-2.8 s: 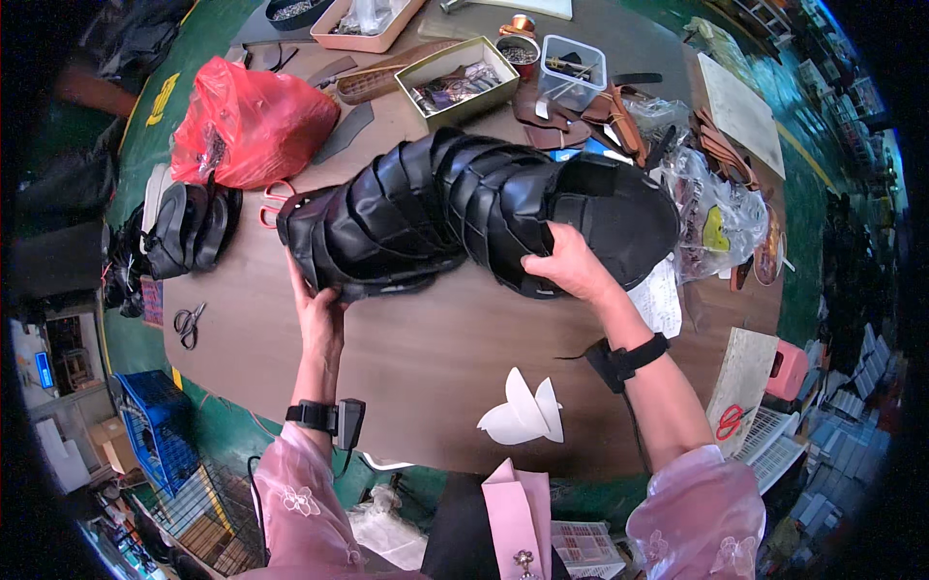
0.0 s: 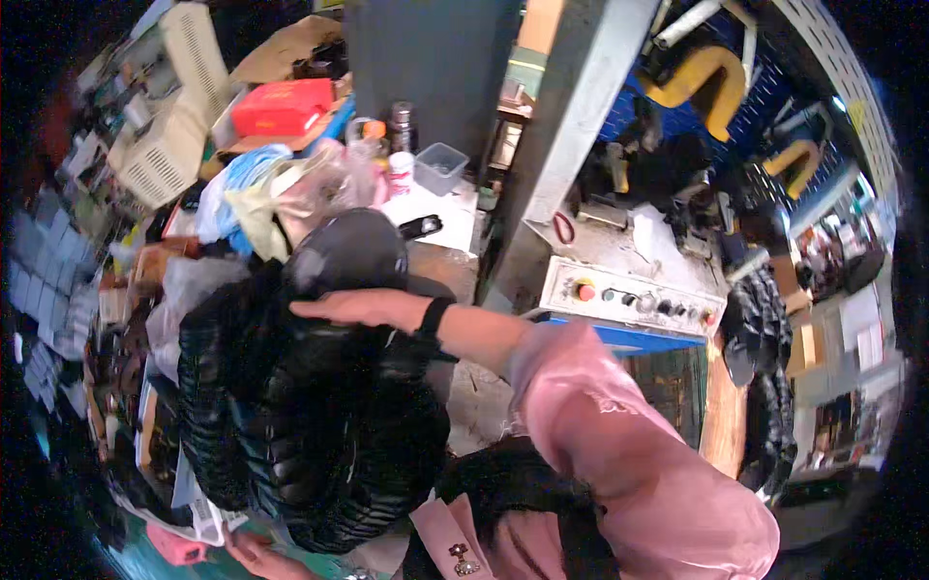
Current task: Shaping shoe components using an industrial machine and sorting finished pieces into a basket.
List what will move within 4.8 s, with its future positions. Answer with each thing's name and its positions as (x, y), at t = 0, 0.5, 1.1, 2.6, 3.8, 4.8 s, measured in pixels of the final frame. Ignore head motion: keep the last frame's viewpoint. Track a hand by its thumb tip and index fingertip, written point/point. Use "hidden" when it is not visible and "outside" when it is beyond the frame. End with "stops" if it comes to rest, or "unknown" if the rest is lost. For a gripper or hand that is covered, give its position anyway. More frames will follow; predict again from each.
long stack of black shoe uppers: (308, 370) (376, 328) (376, 328) hidden hidden hidden
stack of black shoe uppers: (759, 428) (759, 428) (759, 428) (770, 439) (739, 474) (738, 575)
left hand: (242, 541)/(229, 528) (433, 363)/(433, 345) (631, 173)/(625, 149) (738, 428)/(737, 427) (746, 419)/(740, 415) (736, 538)/(731, 532)
right hand: (292, 309)/(299, 333) (487, 306)/(463, 297) (694, 305)/(683, 297) (754, 465)/(754, 473) (749, 475)/(744, 473) outside/(735, 578)

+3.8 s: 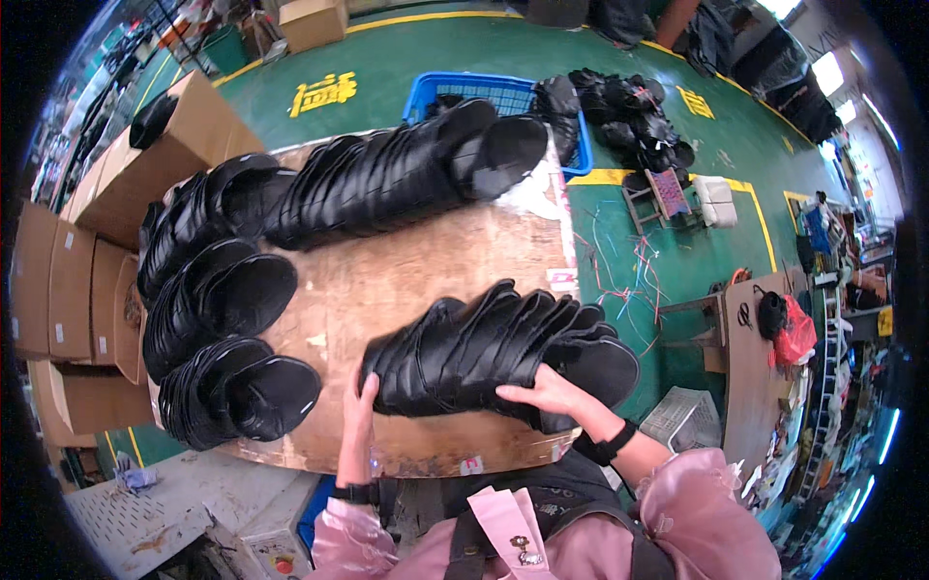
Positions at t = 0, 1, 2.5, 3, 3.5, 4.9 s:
stack of black shoe uppers: (496, 360) (673, 240) (530, 148) (531, 155) (524, 152) (533, 162)
left hand: (376, 374)/(370, 356) (630, 271)/(609, 267) (517, 170)/(514, 190) (523, 182)/(513, 185) (521, 175)/(511, 176) (504, 141)/(491, 147)
right hand: (505, 392)/(496, 367) (719, 247)/(707, 235) (523, 118)/(527, 122) (521, 127)/(525, 130) (518, 125)/(520, 129) (538, 132)/(528, 130)

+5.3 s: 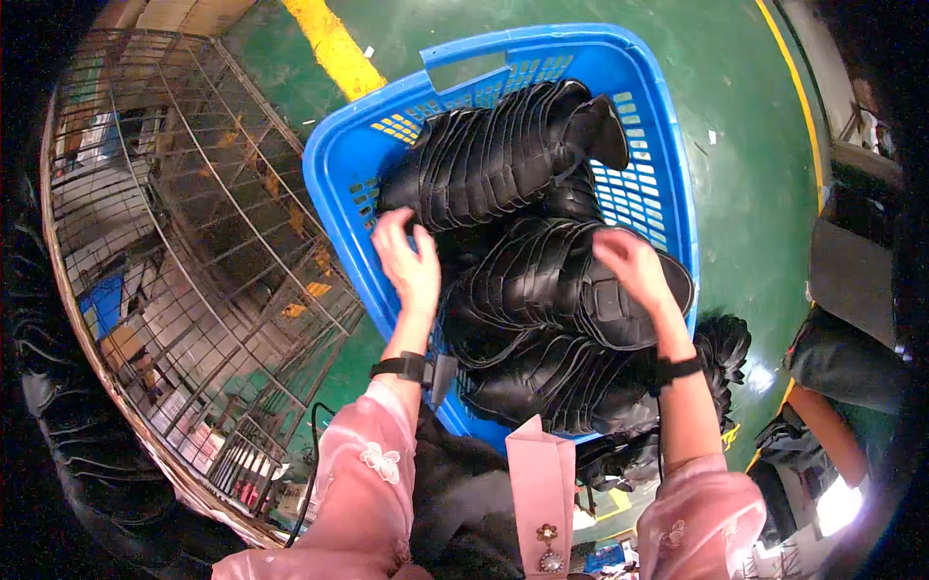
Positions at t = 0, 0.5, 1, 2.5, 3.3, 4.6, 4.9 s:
stack of black shoe uppers: (501, 155) (510, 173) (613, 360) outside outside hidden hidden
left hand: (424, 229)/(410, 214) (420, 194)/(393, 179) (384, 418)/(370, 373) outside outside/(490, 577) (472, 382)/(481, 366) (486, 324)/(492, 304)
right hand: (596, 253)/(599, 241) (509, 185)/(523, 174) (546, 473)/(593, 447) outside outside (581, 515)/(582, 502) (617, 414)/(614, 395)

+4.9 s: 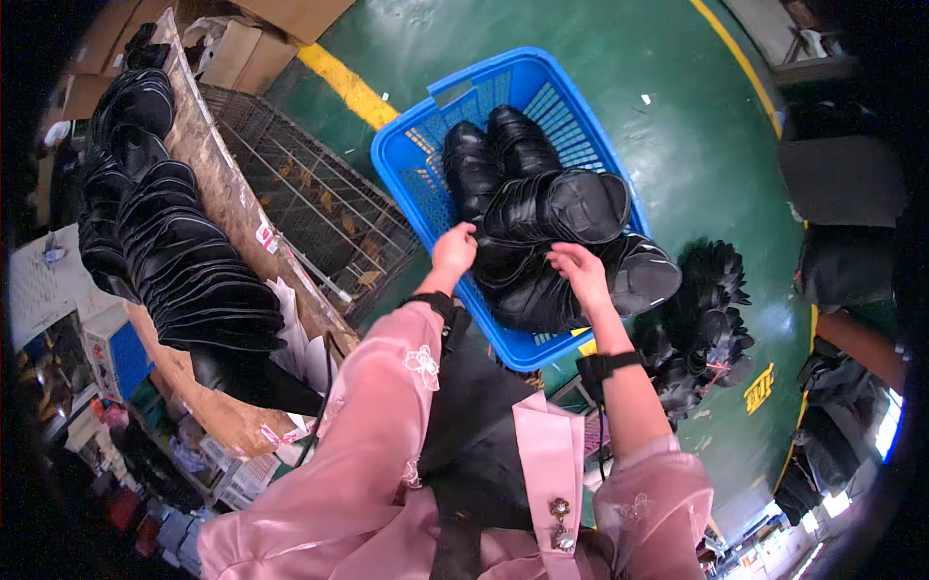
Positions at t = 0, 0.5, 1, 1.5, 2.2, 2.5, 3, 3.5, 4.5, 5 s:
stack of black shoe uppers: (472, 174) (472, 174) (472, 174) (473, 181) (465, 190) (468, 189) (466, 190) (462, 188) (448, 175) (600, 443)
left hand: (469, 236)/(471, 226) (446, 177)/(453, 169) (458, 145)/(468, 127) (475, 152)/(460, 137) (455, 156)/(433, 146) (459, 155)/(437, 145) (457, 156)/(436, 146) (456, 152)/(433, 146) (471, 111)/(427, 85) (626, 417)/(614, 380)
right hand: (557, 258)/(553, 249) (457, 222)/(455, 224) (465, 228)/(457, 243) (470, 224)/(461, 234) (465, 248)/(475, 251) (469, 249)/(481, 248) (464, 237)/(476, 236) (472, 225)/(475, 227) (468, 215)/(439, 208) (562, 449)/(538, 424)

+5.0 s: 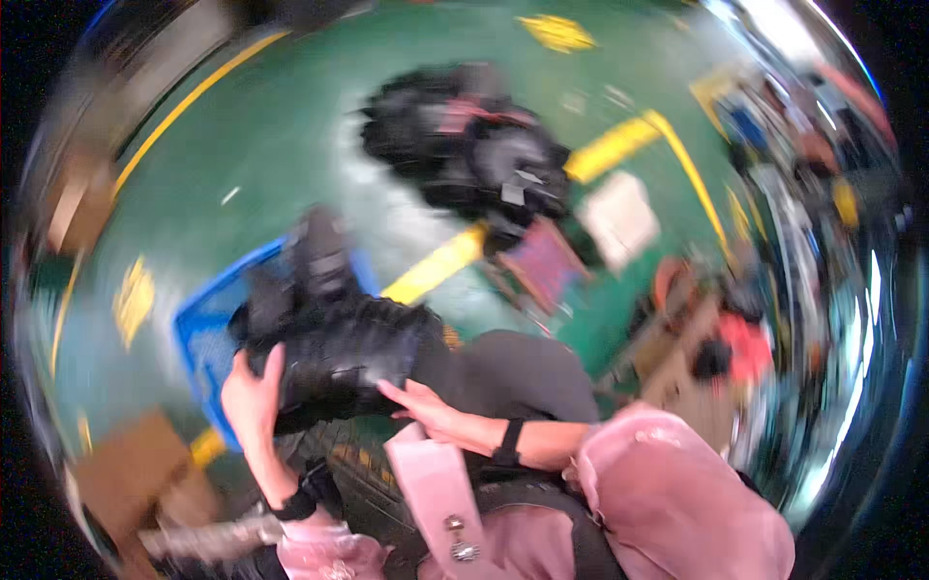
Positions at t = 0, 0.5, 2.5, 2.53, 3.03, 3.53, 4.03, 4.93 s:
stack of black shoe uppers: (264, 302) (264, 302) (264, 302) (264, 302) (264, 302) (294, 306) (314, 315) (323, 330)
stack of black shoe uppers: (348, 360) (706, 372) hidden hidden hidden hidden hidden hidden
left hand: (280, 354)/(255, 361) (651, 327)/(633, 323) (408, 421)/(408, 411) (397, 419)/(398, 409) (287, 382)/(286, 377) (263, 320)/(273, 325) (290, 323)/(292, 318) (302, 339)/(299, 331)
right hand: (388, 383)/(385, 390) (677, 396)/(662, 397) (523, 347)/(513, 344) (507, 348)/(497, 346) (288, 301)/(285, 302) (251, 290)/(251, 291) (295, 292)/(306, 290) (330, 294)/(332, 295)

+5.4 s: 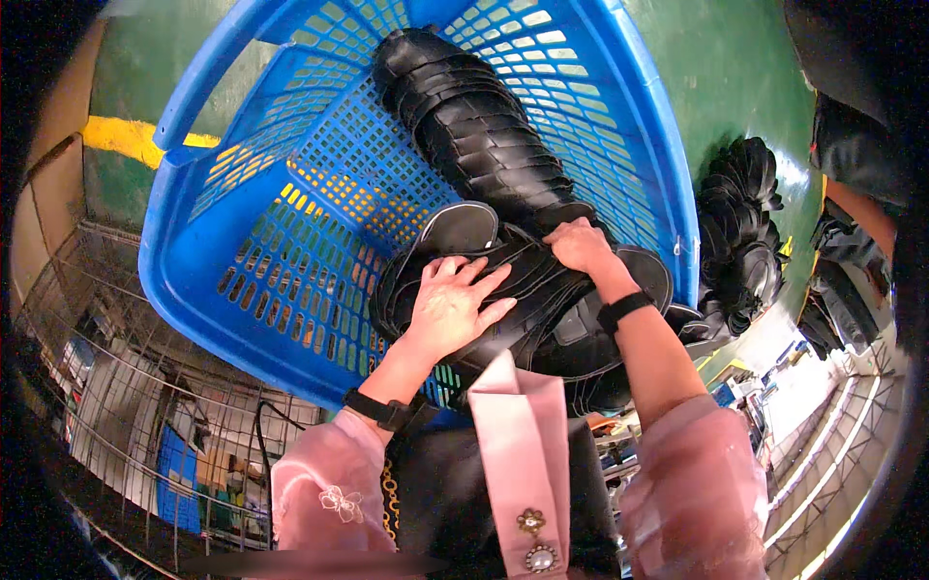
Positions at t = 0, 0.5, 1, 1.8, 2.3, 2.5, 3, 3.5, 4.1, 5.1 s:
stack of black shoe uppers: (479, 133) (478, 124) (483, 118) (442, 127) (412, 482) (631, 496) (609, 560) (570, 569) (548, 560) (563, 556)
left hand: (508, 304)/(504, 268) (497, 282)/(492, 247) (409, 76)/(410, 42) (310, 134)/(267, 63) unknown
right hand: (557, 243)/(551, 240) (546, 196)/(546, 203) (535, 181)/(518, 189) (515, 217)/(501, 176) unknown

